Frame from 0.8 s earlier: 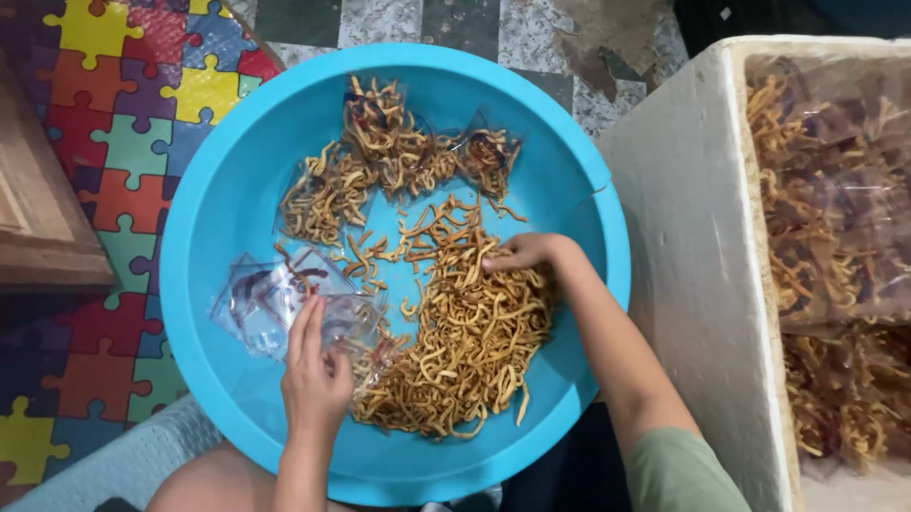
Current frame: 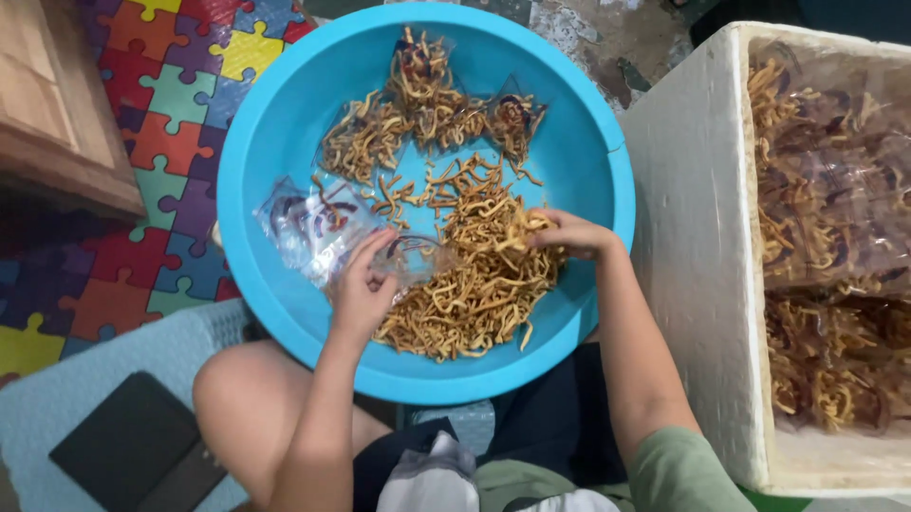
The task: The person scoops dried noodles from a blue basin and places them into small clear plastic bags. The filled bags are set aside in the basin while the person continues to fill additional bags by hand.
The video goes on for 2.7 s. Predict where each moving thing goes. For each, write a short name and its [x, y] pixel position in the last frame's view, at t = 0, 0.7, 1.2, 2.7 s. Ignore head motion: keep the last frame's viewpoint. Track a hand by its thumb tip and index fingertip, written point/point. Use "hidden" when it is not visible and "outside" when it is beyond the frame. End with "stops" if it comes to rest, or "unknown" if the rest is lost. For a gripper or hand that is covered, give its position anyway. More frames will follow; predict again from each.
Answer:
small clear plastic bag: [413, 266] [427, 284] [412, 288] [412, 259]
handful of dried noodles: [524, 235] [445, 236] [415, 278] [413, 264]
left hand: [387, 278]/[393, 232] [422, 307]/[421, 255] [423, 297]/[420, 268] [404, 275]/[407, 228]
right hand: [525, 239]/[514, 217] [430, 251]/[434, 211] [403, 298]/[404, 262] [518, 249]/[529, 244]

